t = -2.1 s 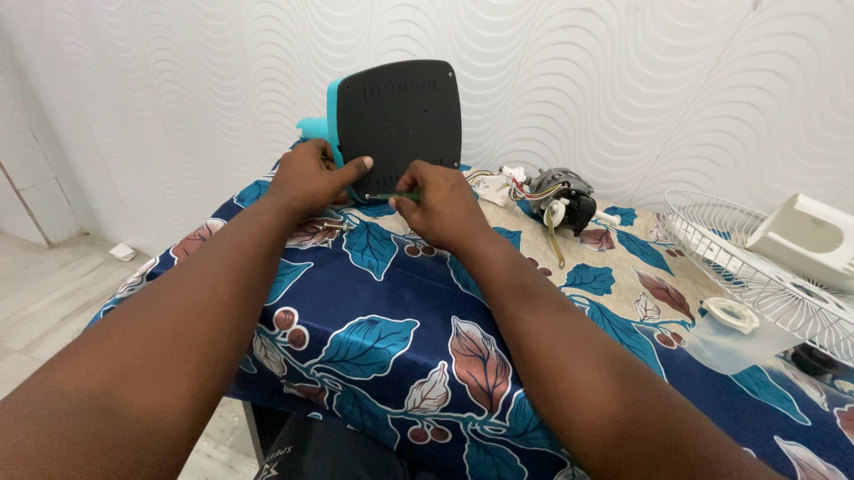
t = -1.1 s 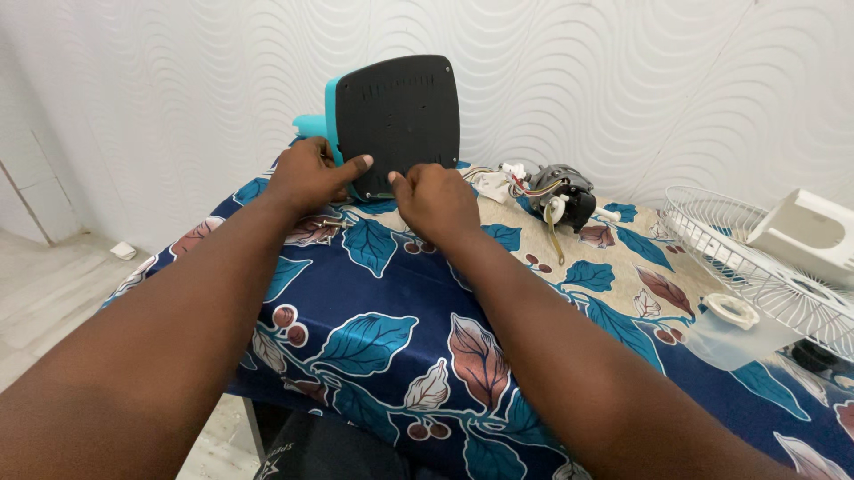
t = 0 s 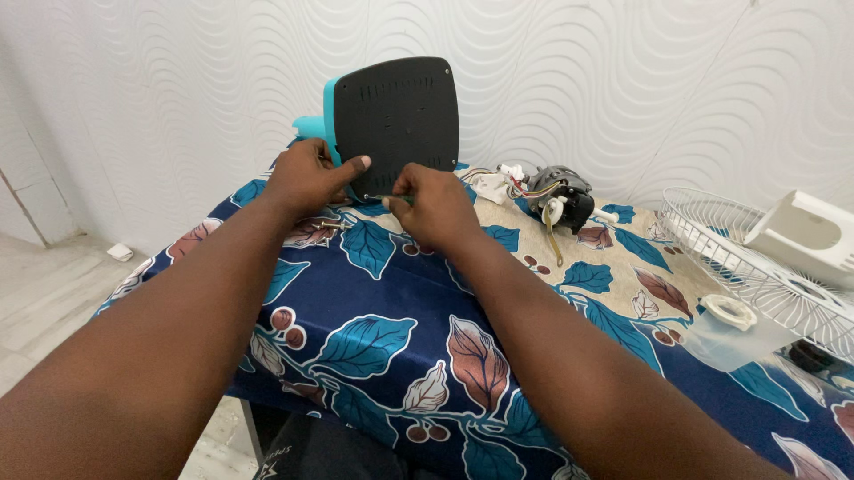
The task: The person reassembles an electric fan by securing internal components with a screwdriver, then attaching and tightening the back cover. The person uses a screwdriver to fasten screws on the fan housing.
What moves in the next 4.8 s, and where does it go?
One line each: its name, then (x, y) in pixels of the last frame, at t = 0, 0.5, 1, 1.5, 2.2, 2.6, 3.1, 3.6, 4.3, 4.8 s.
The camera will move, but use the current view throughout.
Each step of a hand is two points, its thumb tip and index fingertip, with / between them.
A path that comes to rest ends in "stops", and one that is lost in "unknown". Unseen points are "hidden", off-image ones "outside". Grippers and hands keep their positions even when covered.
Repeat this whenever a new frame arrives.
green-handled screwdriver: (398, 200) (384, 202) hidden hidden (412, 234) stops
small silver screw: hidden hidden hidden hidden hidden (392, 166) (405, 124) (411, 125) hidden hidden
left hand: (366, 163)/(338, 171) (367, 164)/(339, 171) (371, 165)/(341, 168) (370, 162)/(329, 139) (363, 138)/(328, 136) (376, 136)/(348, 113) (401, 158)/(371, 123) (405, 165)/(377, 124) (408, 171)/(384, 129) (408, 170)/(385, 125)
right hand: (388, 205)/(404, 200) (393, 212)/(409, 209) (334, 251)/(323, 236) (334, 248)/(339, 237) (387, 196)/(392, 188) (396, 171)/(399, 166) (408, 136)/(409, 128) (411, 132)/(412, 127) (415, 130)/(419, 137) (426, 133)/(425, 163)

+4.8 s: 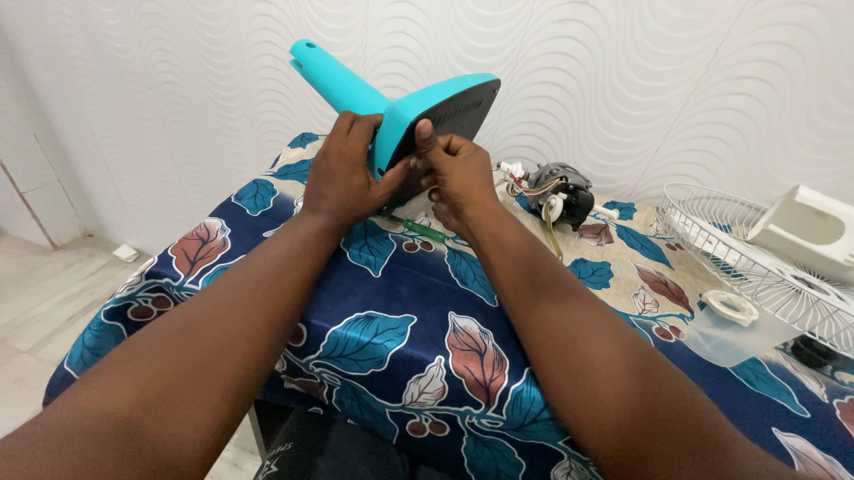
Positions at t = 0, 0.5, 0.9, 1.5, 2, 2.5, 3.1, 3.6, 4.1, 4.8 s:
turquoise fan stand with black base plate: (399, 116) (396, 120) (380, 123) stops
green-handled screwdriver: (418, 228) (406, 224) (414, 173) (445, 123) (444, 120) (441, 117) (440, 115) (435, 113) (431, 112) (433, 119)
small silver screw: hidden (386, 100) (358, 84) (381, 95) stops
left hand: (409, 164)/(385, 119) (390, 144)/(358, 113) (378, 144)/(341, 119) (383, 148)/(348, 108) (384, 150)/(350, 109) (385, 152)/(352, 110) (385, 150)/(350, 109) (385, 154)/(346, 107) (386, 155)/(348, 107) (386, 156)/(353, 107)
right hand: (426, 126)/(426, 157) (403, 231)/(426, 227) (428, 184)/(434, 182) (441, 129)/(448, 119) (437, 127)/(445, 112) (438, 126)/(445, 109) (437, 126)/(440, 107) (433, 125)/(435, 106) (432, 123)/(434, 104) (423, 126)/(433, 110)

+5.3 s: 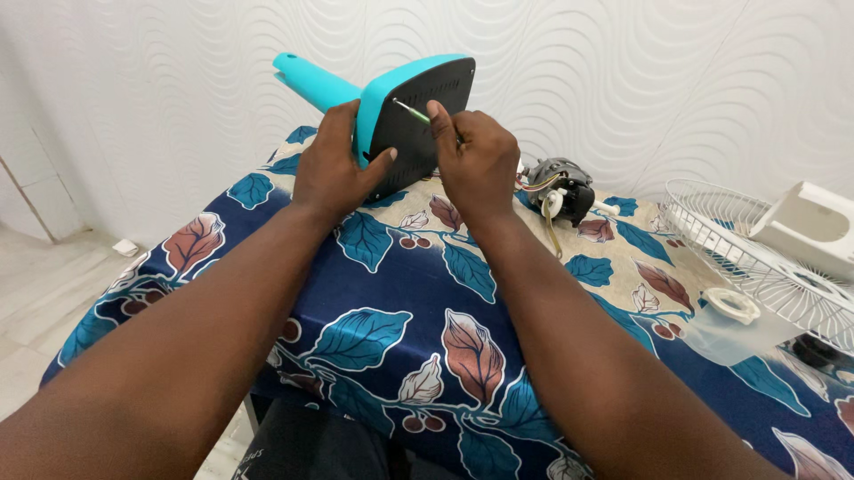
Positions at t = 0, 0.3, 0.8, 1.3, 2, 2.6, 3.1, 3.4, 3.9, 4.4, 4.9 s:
green-handled screwdriver: (419, 115) (434, 125) (419, 116) (434, 125) (437, 129) (423, 118) (428, 119) (421, 117) stops
right hand: (431, 107)/(455, 145) (425, 130)/(439, 113) (433, 116)/(450, 152) (425, 124)/(438, 118) (426, 131)/(444, 120) (433, 107)/(447, 140) (421, 127)/(438, 120) (423, 118)/(435, 125) (423, 126)/(435, 124) (417, 124)/(428, 124) (424, 126)/(427, 134)

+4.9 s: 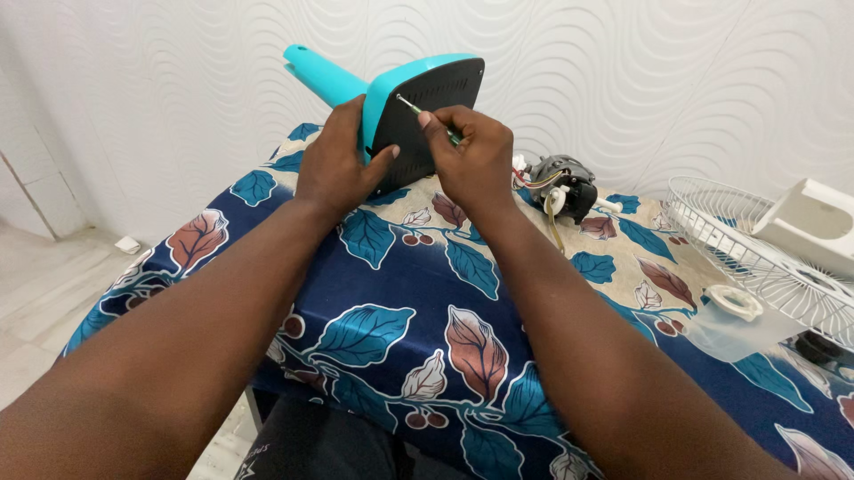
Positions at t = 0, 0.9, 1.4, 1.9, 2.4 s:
turquoise fan stand with black base plate: (395, 115) (391, 107) (402, 131) (407, 136) (359, 94)
green-handled screwdriver: (423, 115) (491, 120) (473, 140) (477, 150) (499, 138)
left hand: (394, 151)/(365, 95) (375, 169)/(384, 119) (386, 191)/(388, 146) (416, 142)/(373, 98) (386, 116)/(384, 57)
right hand: (425, 118)/(429, 127) (470, 110)/(462, 137) (442, 151)/(460, 166) (450, 162)/(461, 171) (471, 142)/(476, 154)

